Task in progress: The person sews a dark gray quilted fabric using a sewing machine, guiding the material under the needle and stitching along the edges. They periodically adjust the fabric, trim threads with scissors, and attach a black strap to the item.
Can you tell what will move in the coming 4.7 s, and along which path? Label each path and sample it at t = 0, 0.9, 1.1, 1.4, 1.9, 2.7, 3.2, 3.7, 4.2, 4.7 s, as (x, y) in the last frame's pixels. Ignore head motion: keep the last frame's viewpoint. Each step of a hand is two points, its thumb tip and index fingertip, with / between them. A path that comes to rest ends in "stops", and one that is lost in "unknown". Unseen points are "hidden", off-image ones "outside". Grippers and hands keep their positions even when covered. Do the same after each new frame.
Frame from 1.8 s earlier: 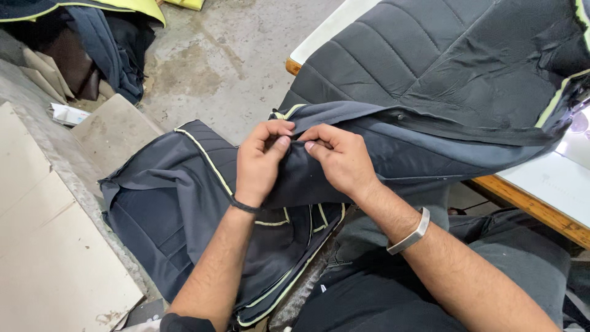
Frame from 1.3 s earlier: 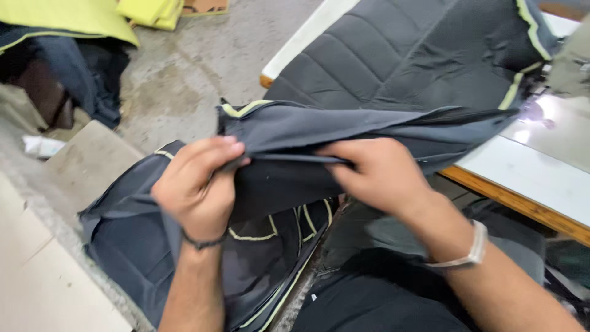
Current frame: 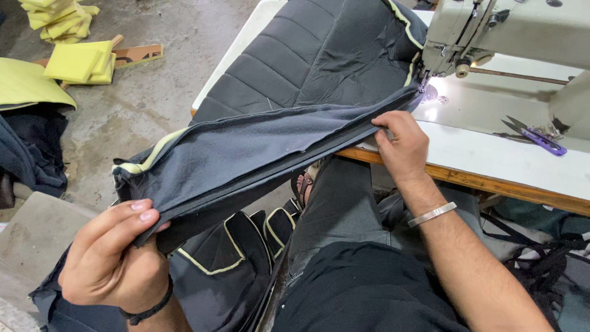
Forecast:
dark gray quilted seat cover with yellow piping: (300, 97) (314, 153) (317, 136) (324, 118) (324, 106) (319, 94) (319, 91) (321, 81) (339, 99) (344, 113)
left hand: (146, 219)/(147, 212) (372, 167)/(372, 160) (429, 135)/(431, 123) (412, 133)/(416, 125) (411, 132)/(419, 124) (414, 105)/(413, 86) (410, 87)/(410, 78) (413, 74)/(415, 61) (409, 177)/(411, 169) (410, 200)/(400, 192)
right hand: (380, 129)/(377, 120) (405, 174)/(407, 169) (410, 175)/(411, 169) (414, 174)/(416, 175) (415, 171)/(417, 168) (419, 138)/(420, 136) (421, 125)/(424, 123) (416, 121)/(423, 113) (381, 228)/(362, 224) (375, 259)/(375, 264)

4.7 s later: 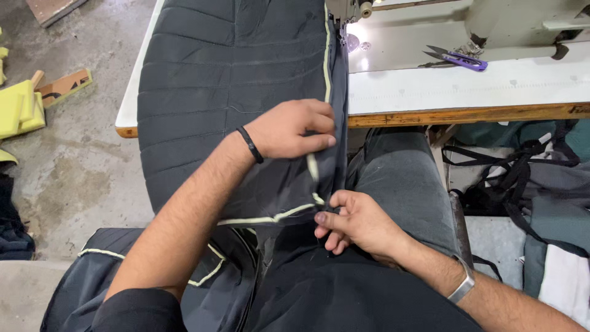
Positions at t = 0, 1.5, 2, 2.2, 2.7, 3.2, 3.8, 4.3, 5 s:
dark gray quilted seat cover with yellow piping: (240, 78) (242, 67) (241, 61) (237, 54) (239, 35) (239, 36) (233, 30) (237, 15) (238, 7)
left hand: (330, 146)/(322, 141) (331, 95)/(344, 81) (331, 90)/(345, 78) (328, 80)/(342, 68) (332, 62)/(337, 57) (333, 98)/(339, 89) (332, 81)/(339, 73) (331, 57)/(335, 50) (319, 76)/(333, 68)
right hand: (320, 213)/(325, 218) (336, 227)/(347, 234) (337, 219)/(346, 228) (338, 205)/(345, 213) (331, 176)/(333, 184) (328, 168)/(338, 138) (332, 144)/(338, 118) (330, 113)/(338, 91) (330, 104)/(330, 95)

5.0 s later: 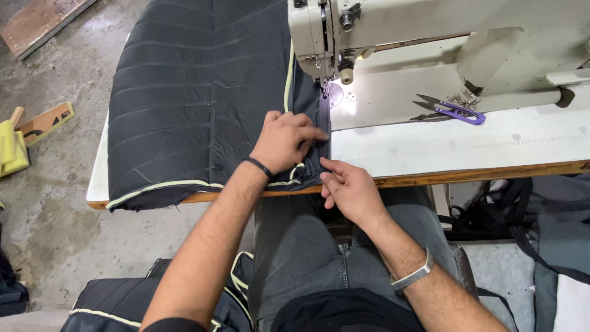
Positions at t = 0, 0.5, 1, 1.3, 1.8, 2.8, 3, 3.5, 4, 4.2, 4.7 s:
dark gray quilted seat cover with yellow piping: (212, 83) (211, 98) (206, 78) (209, 73) (205, 71) (198, 67) (200, 67) (210, 71) (200, 59) (197, 58) (177, 69)
purple thread snips: (452, 110) (452, 110) (452, 110) (452, 110) (452, 110) (452, 110) (452, 110) (452, 110) (431, 106) (429, 105) (298, 144)
left hand: (308, 145)/(323, 136) (311, 152)/(327, 144) (303, 124)/(322, 116) (304, 115)/(316, 107) (307, 133)/(315, 123) (307, 109)/(309, 98) (311, 117)/(308, 97) (320, 113)/(310, 89) (312, 97)/(307, 84) (303, 94)/(298, 78) (246, 102)/(248, 100)
right hand: (322, 177)/(321, 161) (332, 176)/(328, 161) (326, 147)/(322, 133) (321, 140)/(321, 130) (318, 139)/(319, 135) (321, 113)/(321, 108) (324, 111)/(326, 109) (333, 92)/(335, 91) (421, 113)/(426, 97) (424, 111)/(425, 93) (293, 125)/(277, 140)

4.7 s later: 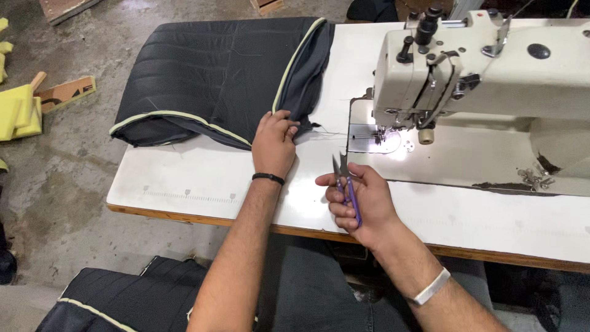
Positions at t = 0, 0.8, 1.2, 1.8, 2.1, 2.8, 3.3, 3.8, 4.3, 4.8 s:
dark gray quilted seat cover with yellow piping: (226, 78) (226, 103) (227, 105) (228, 101) (228, 113) (224, 122) (222, 133) (224, 103) (225, 71) (241, 48)
purple thread snips: (348, 189) (394, 183) (402, 182) (422, 179) stops
left hand: (292, 126)/(295, 124) (288, 195)/(294, 188) (304, 211)/(300, 198) (287, 237)/(288, 234) (263, 264)/(263, 262) (257, 271)/(256, 268) (246, 269)/(246, 267) (267, 202)/(239, 171) (287, 129)/(262, 104) (293, 94)/(278, 68)
right hand: (349, 170)/(326, 181) (382, 181)/(386, 179) (375, 185)/(378, 174) (317, 151)/(312, 160) (325, 139)/(324, 146) (314, 166)/(312, 174) (292, 218)/(298, 226) (291, 211)/(292, 178) (294, 212)/(291, 193) (299, 211)/(297, 197)

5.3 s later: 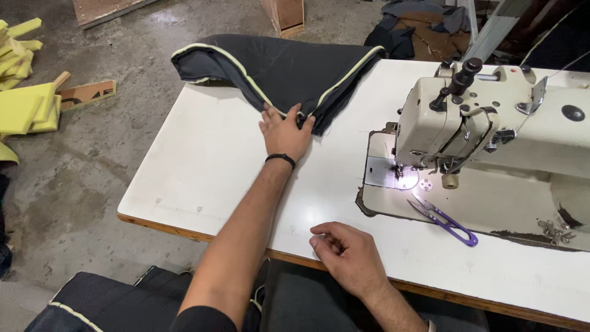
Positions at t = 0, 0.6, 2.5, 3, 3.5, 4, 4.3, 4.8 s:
dark gray quilted seat cover with yellow piping: (281, 72) (293, 33) hidden hidden hidden hidden hidden hidden
dark gray quilted seat cover with yellow piping: (106, 306) (106, 306) (249, 241) (318, 188) (347, 198) (339, 196) (346, 182) (348, 205)
right hand: (315, 242)/(314, 232) (315, 243)/(314, 235) (396, 217)/(433, 175) (515, 241)/(556, 219) (484, 324)/(486, 269) (506, 256)/(513, 235) (555, 223)/(555, 217) (556, 318)/outside

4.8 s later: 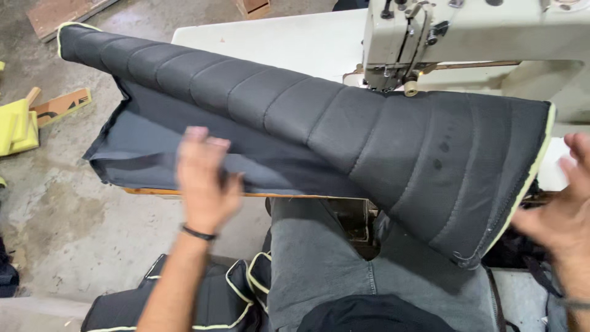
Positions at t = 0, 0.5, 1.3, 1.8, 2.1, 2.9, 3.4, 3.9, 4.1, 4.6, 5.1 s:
dark gray quilted seat cover with yellow piping: (318, 134) (296, 122) (307, 134) (307, 118) stops
black strap: hidden hidden hidden outside (507, 326) (466, 260) (260, 211) (194, 177) (192, 175) (188, 180) (199, 176)
left hand: (220, 172)/(208, 142) (339, 135)/(336, 110) (346, 165)/(349, 127) (494, 272)/(530, 275) (554, 318)/outside (433, 265)/(440, 249) (162, 215)/(157, 212) (104, 172)/(85, 173) (104, 170)/(84, 173) (90, 168)/(49, 173) (281, 177)/(275, 157)
right hand: (495, 187)/(560, 150) (481, 117)/(472, 107) (575, 179)/outside outside outside (546, 286)/(546, 270) (357, 215)/(351, 218) (260, 181)/(270, 178) (257, 178)/(272, 178) (271, 186)/(284, 183) (316, 199)/(316, 180)

